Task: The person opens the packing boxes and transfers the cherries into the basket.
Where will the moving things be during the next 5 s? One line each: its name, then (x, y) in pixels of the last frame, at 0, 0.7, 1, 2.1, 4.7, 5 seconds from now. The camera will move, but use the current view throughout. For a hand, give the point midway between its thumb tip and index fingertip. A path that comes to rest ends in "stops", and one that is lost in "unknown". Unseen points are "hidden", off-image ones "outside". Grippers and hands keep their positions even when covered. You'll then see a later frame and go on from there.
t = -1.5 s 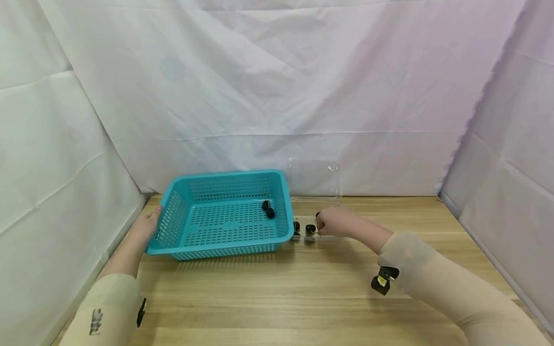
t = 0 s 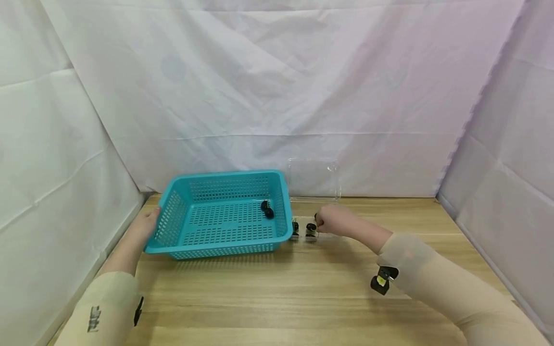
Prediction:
pair of dark cherries: (312, 229) (311, 228) (309, 222) (300, 211) (273, 212) (268, 210)
right hand: (322, 229) (322, 227) (318, 224) (311, 212) (281, 202) (278, 198)

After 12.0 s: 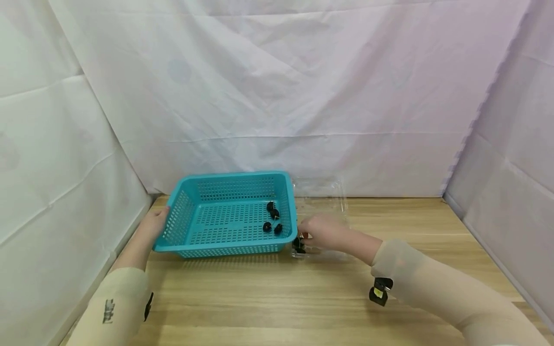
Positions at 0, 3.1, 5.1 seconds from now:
pair of dark cherries: (299, 245) (306, 239) (270, 215)
right hand: (302, 242) (315, 230) (275, 204)

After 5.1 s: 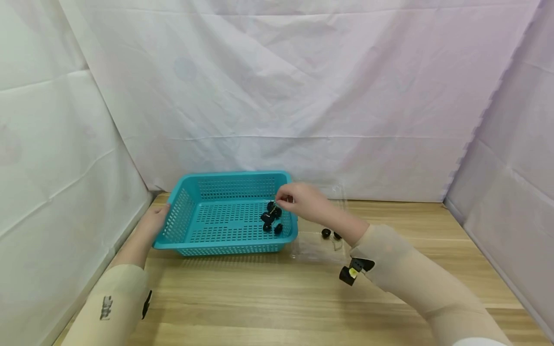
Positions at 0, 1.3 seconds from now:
pair of dark cherries: (271, 215) (257, 208)
right hand: (276, 204) (259, 193)

